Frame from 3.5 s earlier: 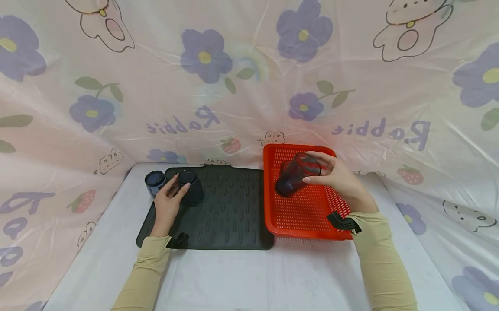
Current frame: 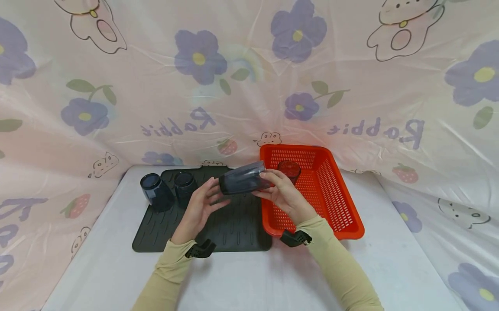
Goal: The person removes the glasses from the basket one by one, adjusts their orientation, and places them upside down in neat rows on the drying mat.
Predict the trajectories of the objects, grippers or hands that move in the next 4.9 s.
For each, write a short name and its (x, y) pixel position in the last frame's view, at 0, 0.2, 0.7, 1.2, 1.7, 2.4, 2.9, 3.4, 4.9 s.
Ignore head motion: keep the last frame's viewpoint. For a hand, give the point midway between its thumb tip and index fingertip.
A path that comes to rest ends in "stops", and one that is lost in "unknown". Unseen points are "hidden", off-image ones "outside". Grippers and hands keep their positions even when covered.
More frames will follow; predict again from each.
dark translucent drinking glass: (242, 179) (242, 179) (242, 181) (239, 179) (234, 179) (224, 179) (219, 180) (217, 184) (219, 188)
left hand: (220, 180) (225, 183) (230, 186) (224, 180) (216, 174) (207, 174) (206, 175) (208, 176) (217, 181)
right hand: (265, 172) (263, 173) (263, 175) (262, 174) (268, 173) (287, 164) (304, 159) (313, 159) (313, 153)

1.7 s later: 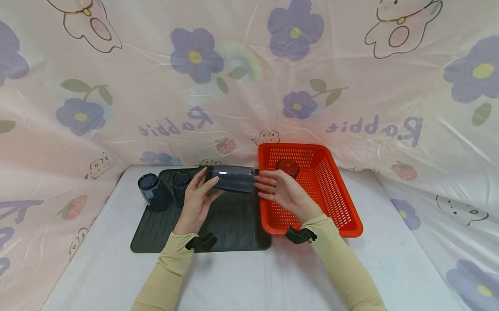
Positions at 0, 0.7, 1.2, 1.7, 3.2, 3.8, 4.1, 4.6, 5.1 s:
dark translucent drinking glass: (232, 179) (222, 178) (217, 180) (215, 184) (217, 188) stops
left hand: (214, 173) (205, 174) (204, 175) (206, 176) (216, 180) stops
right hand: (266, 172) (286, 163) (302, 157) (311, 157) (311, 152) (307, 153) (305, 153) (300, 154) (296, 156)

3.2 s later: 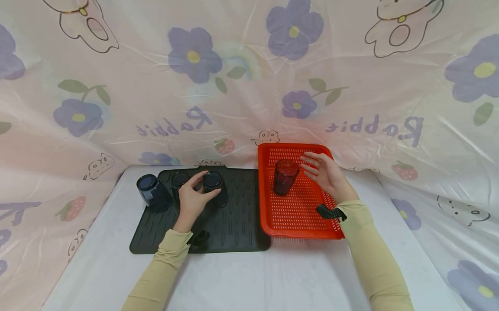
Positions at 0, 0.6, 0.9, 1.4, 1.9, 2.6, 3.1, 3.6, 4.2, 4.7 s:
right hand: (311, 152) (306, 153) (305, 153) (299, 154) (296, 156) (287, 166) (288, 170) (289, 169) (297, 166) (301, 160)

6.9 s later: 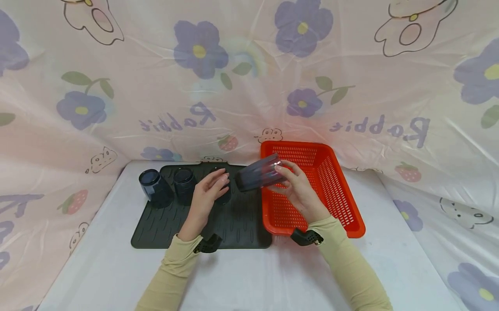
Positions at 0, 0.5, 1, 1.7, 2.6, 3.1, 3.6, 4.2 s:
dark translucent drinking glass: (259, 173) (254, 175) (251, 177) (241, 177) (236, 176) (241, 180) (243, 185) (244, 185)
left hand: (227, 174) (240, 180) (239, 180) (224, 174) (228, 171) (238, 174) (246, 180) (246, 181)
right hand: (281, 164) (274, 166) (271, 169) (274, 170) (310, 170) stops

